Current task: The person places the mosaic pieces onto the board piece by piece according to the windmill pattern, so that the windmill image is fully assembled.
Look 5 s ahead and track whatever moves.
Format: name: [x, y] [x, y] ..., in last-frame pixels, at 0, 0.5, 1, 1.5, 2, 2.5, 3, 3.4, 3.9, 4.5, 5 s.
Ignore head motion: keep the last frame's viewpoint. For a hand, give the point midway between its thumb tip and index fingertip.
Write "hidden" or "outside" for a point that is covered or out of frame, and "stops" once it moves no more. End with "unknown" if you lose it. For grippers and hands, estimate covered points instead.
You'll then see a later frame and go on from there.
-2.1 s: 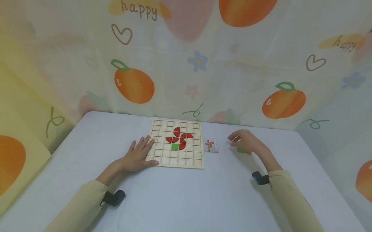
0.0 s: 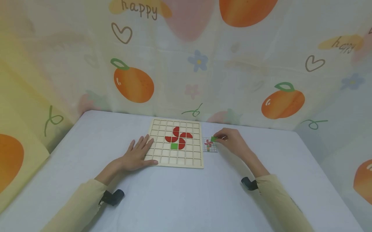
green square mosaic tile: [214, 139] [202, 142] [189, 145] [176, 152] stops
right hand: [211, 139] [198, 142] [186, 145] [173, 152] [170, 152] [169, 151] [169, 153] [174, 151] [201, 145] [227, 145] [241, 148]

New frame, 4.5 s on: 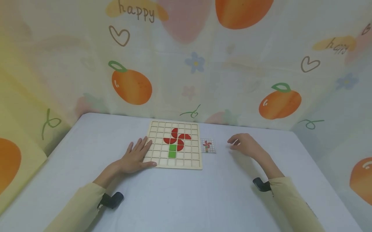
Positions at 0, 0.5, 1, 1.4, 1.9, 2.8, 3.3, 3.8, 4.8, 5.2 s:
orange square mosaic tile: [245, 151] [245, 151] [244, 151] [237, 149] [219, 148] [189, 152] [179, 157] [174, 161] stops
right hand: [226, 145] [240, 149] [241, 150] [233, 148] [216, 147] [185, 152] [175, 156] [170, 160] [168, 161] [185, 146]

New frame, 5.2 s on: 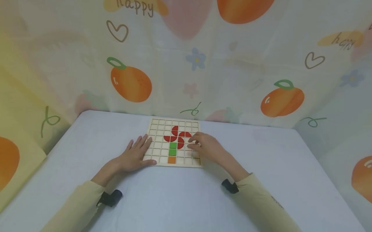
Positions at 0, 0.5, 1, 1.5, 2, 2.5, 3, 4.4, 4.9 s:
green square mosaic tile: [173, 153] [173, 153] [173, 153] [173, 153] [173, 153] [173, 153] [173, 153] [171, 157] [170, 161]
left hand: [151, 148] [117, 126] [114, 124] [127, 130] [140, 138] [146, 147] unknown
right hand: [186, 144] [251, 129] [263, 132] [249, 132] [228, 134] [204, 140] [179, 150] [165, 155] [166, 160]

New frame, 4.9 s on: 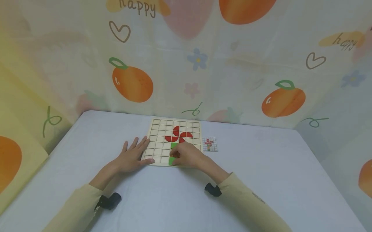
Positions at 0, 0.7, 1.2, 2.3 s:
green square mosaic tile: [171, 161] [173, 156] [174, 148] hidden
right hand: [168, 160] [168, 156] [170, 148] unknown

